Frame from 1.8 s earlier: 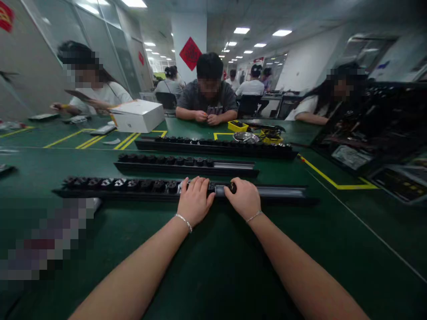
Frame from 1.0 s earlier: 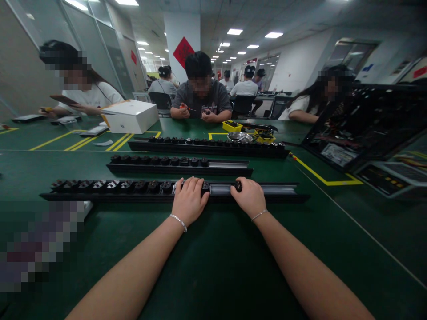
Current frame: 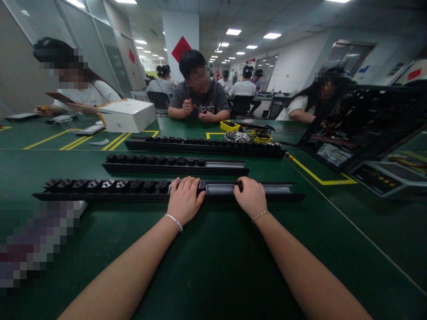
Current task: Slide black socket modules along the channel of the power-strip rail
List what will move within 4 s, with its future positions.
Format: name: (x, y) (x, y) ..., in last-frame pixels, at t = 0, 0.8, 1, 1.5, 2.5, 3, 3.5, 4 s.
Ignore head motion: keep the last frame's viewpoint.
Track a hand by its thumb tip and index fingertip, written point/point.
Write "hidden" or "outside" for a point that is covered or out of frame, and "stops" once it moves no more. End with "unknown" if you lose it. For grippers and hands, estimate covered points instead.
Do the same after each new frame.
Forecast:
black socket module: (240, 186) (250, 186) (253, 186) (256, 185) (261, 185) (264, 184) (268, 184) (273, 184)
right hand: (238, 186)/(237, 184) (247, 186)/(246, 182) (251, 186)/(250, 182) (253, 186)/(252, 182) (258, 185)/(257, 180) (260, 185)/(261, 180) (264, 185)/(265, 179) (269, 185)/(270, 179)

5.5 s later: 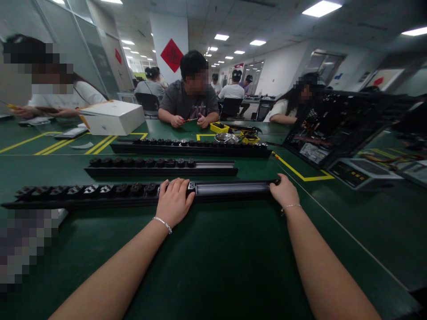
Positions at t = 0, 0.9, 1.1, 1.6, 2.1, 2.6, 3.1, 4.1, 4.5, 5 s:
black socket module: (277, 181) (282, 182) (285, 181) (300, 184) (328, 201) (329, 206) stops
black socket module: (191, 187) (191, 187) (191, 187) (191, 187) (191, 187) (191, 187) (189, 187) (198, 186) (203, 187) (206, 186)
left hand: (193, 192)/(191, 181) (193, 192)/(190, 181) (193, 192)/(190, 181) (193, 192)/(190, 181) (192, 193)/(190, 182) (183, 191)/(186, 180) stops
right hand: (272, 182)/(278, 174) (277, 183)/(279, 177) (279, 183)/(282, 177) (293, 186)/(299, 181) (324, 201)/(326, 197) (248, 190)/(245, 176) (185, 188)/(187, 182) (195, 187)/(196, 184) (199, 187)/(201, 184) (203, 186)/(204, 184)

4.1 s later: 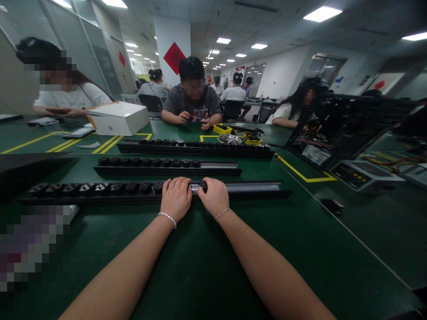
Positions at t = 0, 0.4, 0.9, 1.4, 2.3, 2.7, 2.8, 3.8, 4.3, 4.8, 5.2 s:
black socket module: (204, 186) (208, 186) (212, 185) (214, 185) (219, 184) (219, 182) (220, 181) (226, 180) (228, 179) (233, 179) (238, 179)
right hand: (201, 187)/(202, 183) (205, 186)/(206, 184) (208, 185)/(209, 184) (212, 185)/(212, 184) (216, 185)/(217, 183) (217, 182)/(218, 180) (217, 182)/(218, 180) (224, 180)/(224, 177) (227, 180)/(226, 177) (232, 180)/(232, 176) (235, 180)/(237, 175)

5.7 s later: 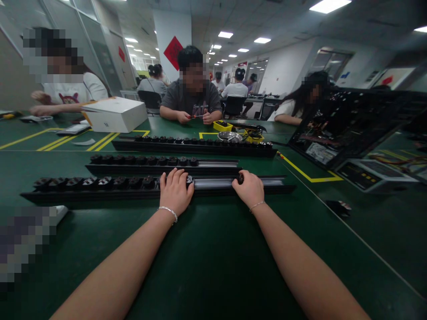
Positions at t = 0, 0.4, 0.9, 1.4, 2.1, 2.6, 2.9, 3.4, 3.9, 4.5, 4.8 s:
black socket module: (240, 179) (242, 179) (251, 177) (259, 177) (266, 176) (270, 176) (275, 176) (281, 176) (288, 178) (296, 176) (302, 177)
right hand: (237, 179)/(239, 174) (239, 179)/(240, 174) (248, 179)/(249, 174) (254, 178)/(255, 173) (263, 178)/(263, 174) (266, 178)/(268, 172) (270, 178)/(272, 174) (275, 178)/(278, 174) (279, 179)/(285, 175) (287, 178)/(290, 175) (292, 178)/(297, 176)

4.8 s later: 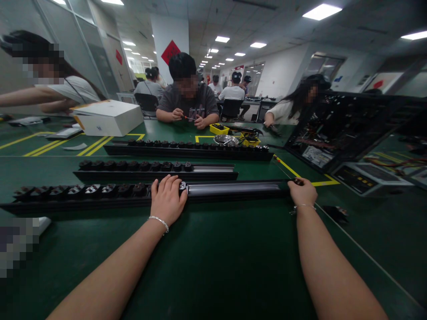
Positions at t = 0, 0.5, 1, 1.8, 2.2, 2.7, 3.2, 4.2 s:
black socket module: (183, 186) (183, 186) (183, 186) (180, 187) (182, 187) (187, 188) (191, 187) (195, 187)
left hand: (185, 191)/(183, 182) (185, 191)/(182, 182) (182, 191)/(182, 180) (171, 185)/(173, 181) (173, 187)/(173, 183) stops
right hand: (289, 183)/(293, 181) (297, 178)/(301, 176) (303, 171)/(310, 167) (178, 189)/(180, 182) (180, 189)/(183, 184) (184, 189)/(187, 185) (187, 188)/(190, 185) (193, 187)/(194, 184)

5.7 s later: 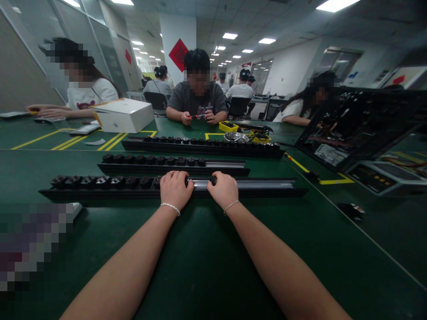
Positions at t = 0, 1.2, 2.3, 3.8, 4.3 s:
black socket module: (213, 180) (220, 181) (229, 179) (239, 181) (241, 181)
right hand: (211, 181)/(212, 177) (218, 181)/(218, 178) (226, 181)/(227, 177) (235, 182)/(236, 178) (237, 181)/(238, 177)

